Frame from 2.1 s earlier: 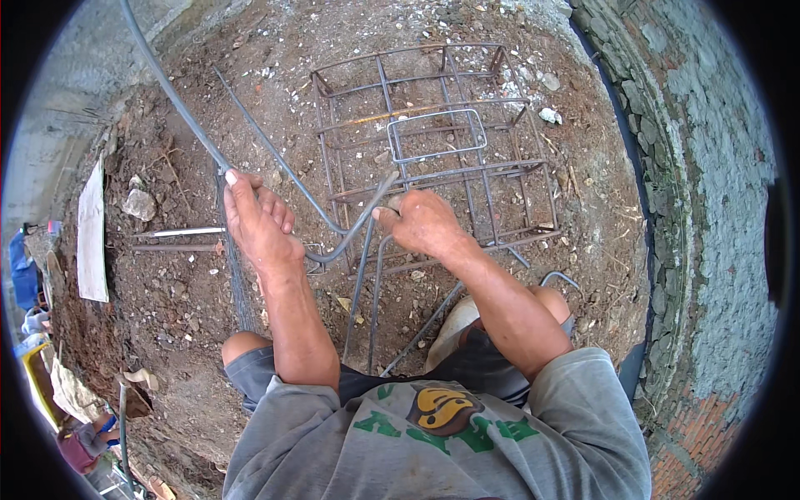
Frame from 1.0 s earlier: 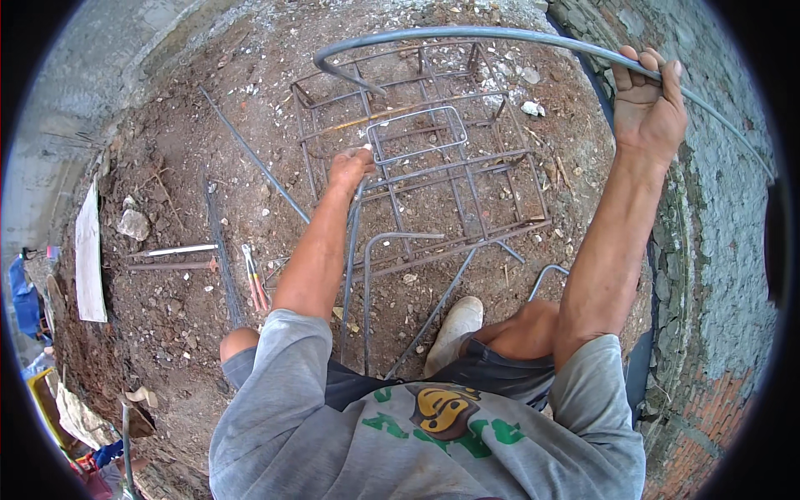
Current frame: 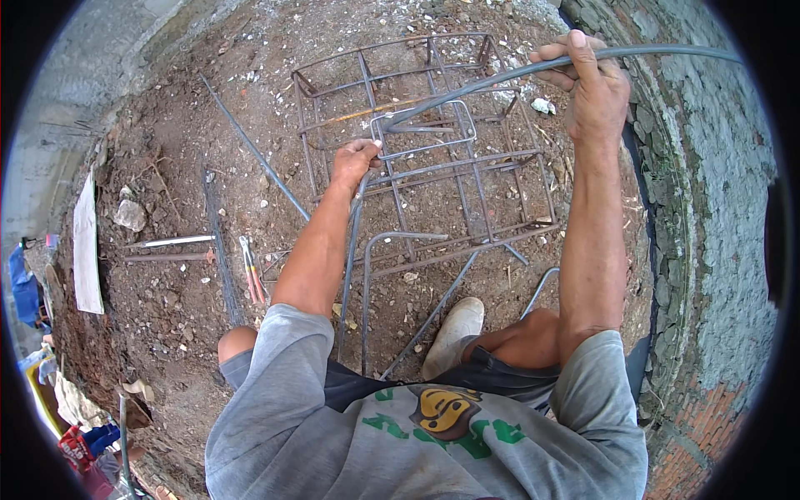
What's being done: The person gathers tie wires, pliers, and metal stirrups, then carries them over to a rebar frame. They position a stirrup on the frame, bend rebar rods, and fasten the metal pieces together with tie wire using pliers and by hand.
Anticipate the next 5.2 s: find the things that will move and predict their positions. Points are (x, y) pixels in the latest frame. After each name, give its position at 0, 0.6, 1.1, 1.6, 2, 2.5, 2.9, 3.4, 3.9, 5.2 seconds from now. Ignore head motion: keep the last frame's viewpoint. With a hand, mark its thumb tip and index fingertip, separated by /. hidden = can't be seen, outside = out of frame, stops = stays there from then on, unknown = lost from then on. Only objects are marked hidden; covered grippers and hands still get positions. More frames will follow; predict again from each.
long rebar rod with bent end: (538, 67) (428, 47) (373, 55) (354, 49) (336, 41) (330, 43) (334, 33) (337, 33) (339, 35) (376, 29)
left hand: (380, 145)/(379, 148) (380, 145)/(378, 147) (383, 145)/(378, 145) (376, 141)/(370, 134) (372, 134)/(365, 125) (376, 127)/(362, 113) (378, 126)/(370, 119) (379, 127)/(370, 119) (378, 129)/(368, 120) (374, 134)/(372, 139)
right hand: (576, 36)/(560, 40) (399, 55)/(407, 65) (351, 72)/(371, 67) (340, 72)/(362, 55) (337, 71)/(355, 70) (337, 73)/(350, 71) (330, 62)/(351, 56) (327, 55)/(346, 43) (333, 56)/(344, 46) (359, 41)/(377, 51)

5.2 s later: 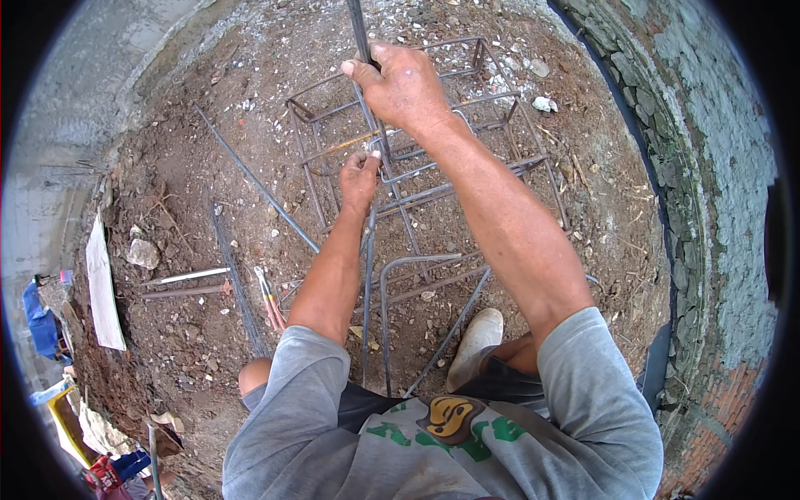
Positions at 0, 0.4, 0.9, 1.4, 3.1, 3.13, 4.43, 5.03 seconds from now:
long rebar rod with bent end: (365, 52) (484, 25) (534, 48) (530, 73) (306, 92) (304, 93) (327, 65) (274, 73)
rectangular metal stirrup: (425, 146) (423, 145) (411, 151) (407, 147) (415, 155) (415, 154) (413, 155) (411, 166)
left hand: (378, 155)/(377, 160) (375, 156)/(376, 158) (362, 155)/(363, 156) (359, 164)/(359, 164) (368, 160)/(358, 148) (367, 160)/(358, 148) (369, 154)/(366, 144) (378, 152)/(379, 140)
right hand: (348, 68)/(369, 75) outside (626, 43)/(606, 42) (592, 62)/(578, 64) (321, 118)/(323, 111) (320, 121)/(320, 115) (342, 91)/(339, 70) (307, 115)/(306, 94)

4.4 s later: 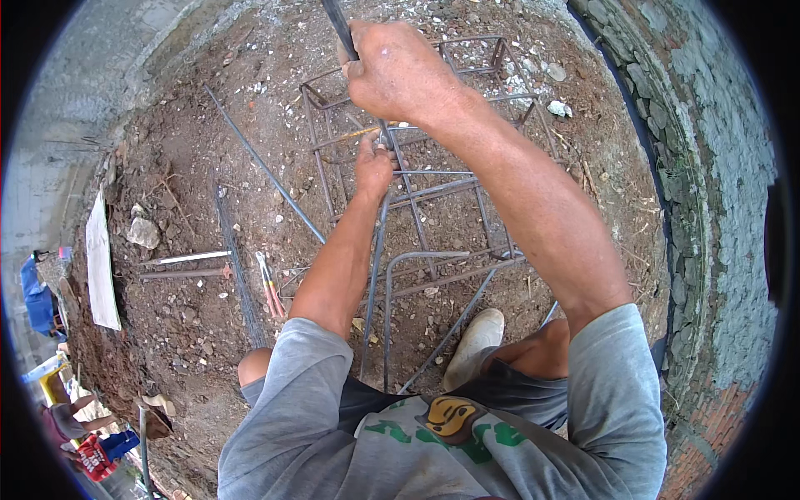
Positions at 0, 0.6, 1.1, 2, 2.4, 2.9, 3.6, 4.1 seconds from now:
long rebar rod with bent end: (350, 50) (294, 54) (310, 33) (312, 61) (331, 39) (333, 30) (333, 40) (249, 23)
rectangular metal stirrup: (425, 150) (423, 160) (427, 155) (425, 160) (428, 155) (434, 154) (435, 154) (427, 133)
right hand: (364, 78)/(361, 56) (325, 99)/(325, 78) (330, 75)/(334, 63) (326, 93)/(336, 79) (341, 70)/(347, 54) (340, 48)/(345, 43) (336, 61)/(344, 54) (288, 77)/(284, 61)

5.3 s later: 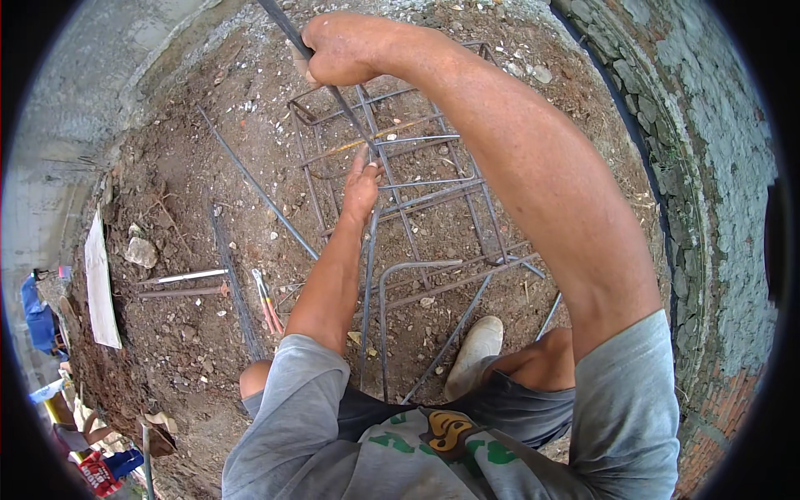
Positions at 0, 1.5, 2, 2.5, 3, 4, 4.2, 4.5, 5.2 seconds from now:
long rebar rod with bent end: (305, 51) (340, 51) (333, 54) (336, 58) (345, 55) (346, 54) (352, 55) (348, 53) (326, 39)
rectangular metal stirrup: (421, 161) (406, 156) (410, 153) (426, 154) stops
left hand: (374, 163)/(364, 146) (358, 165)/(356, 156) (362, 163)/(362, 158) (373, 157)/(370, 151) (380, 162)/(377, 149) (375, 155)/(372, 149) (378, 154)/(374, 148) (379, 152)/(371, 146) (380, 146)/(379, 147)
right hand: (318, 75)/(321, 69) (339, 65)/(346, 64) (339, 65)/(343, 65) (332, 62)/(340, 64) (336, 62)/(348, 64) (349, 61)/(359, 63) (353, 61)/(362, 65) (355, 67)/(364, 65) (328, 52)/(338, 44)

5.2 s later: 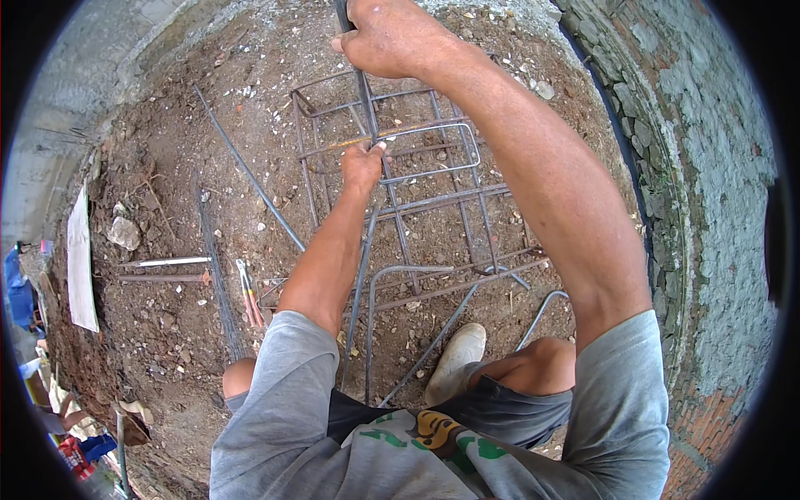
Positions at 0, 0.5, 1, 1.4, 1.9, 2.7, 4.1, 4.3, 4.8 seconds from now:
long rebar rod with bent end: (349, 31) (364, 40) (361, 43) (355, 43) (364, 40) (354, 49) (439, 59) (516, 61) (512, 98)
left hand: (380, 146)/(378, 146) (381, 145)/(373, 142) (371, 151)/(358, 134) (378, 153)/(367, 143) (377, 145)/(366, 143) (375, 146)/(364, 143) (377, 146)/(369, 144) stops
right hand: (350, 45)/(359, 38) (362, 40)/(372, 35) (361, 48)/(368, 38) (361, 54)/(368, 45) (365, 55)/(375, 47) (470, 148)/(475, 144) (472, 147)/(475, 138) (470, 137)/(479, 115) (438, 118)/(431, 103)

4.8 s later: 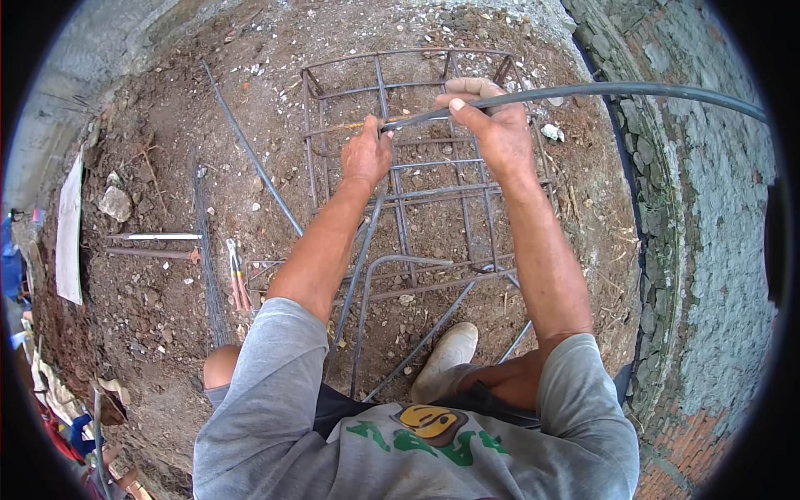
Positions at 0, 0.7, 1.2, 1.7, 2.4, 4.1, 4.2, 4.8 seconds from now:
long rebar rod with bent end: (531, 95) (419, 60) (389, 73) (408, 77) (424, 51) (554, 107) (557, 106) (670, 224)
rectangular metal stirrup: (431, 142) (426, 142) (419, 143) (419, 143) (423, 143) (388, 154) (388, 155) (425, 152)
left hand: (386, 135)/(379, 131) (385, 134)/(375, 109) (405, 93)/(385, 110) (415, 102)/(397, 114) (377, 140)/(364, 134) (343, 163)/(344, 159) (342, 163)/(343, 159) (377, 155)/(375, 154)
right hand: (455, 105)/(450, 90) (413, 67)/(433, 51) (363, 267)/(374, 250) (403, 189)/(410, 175) (433, 33)/(455, 39) (659, 108)/(644, 105) (663, 120)/(649, 117) (723, 285)/(719, 282)

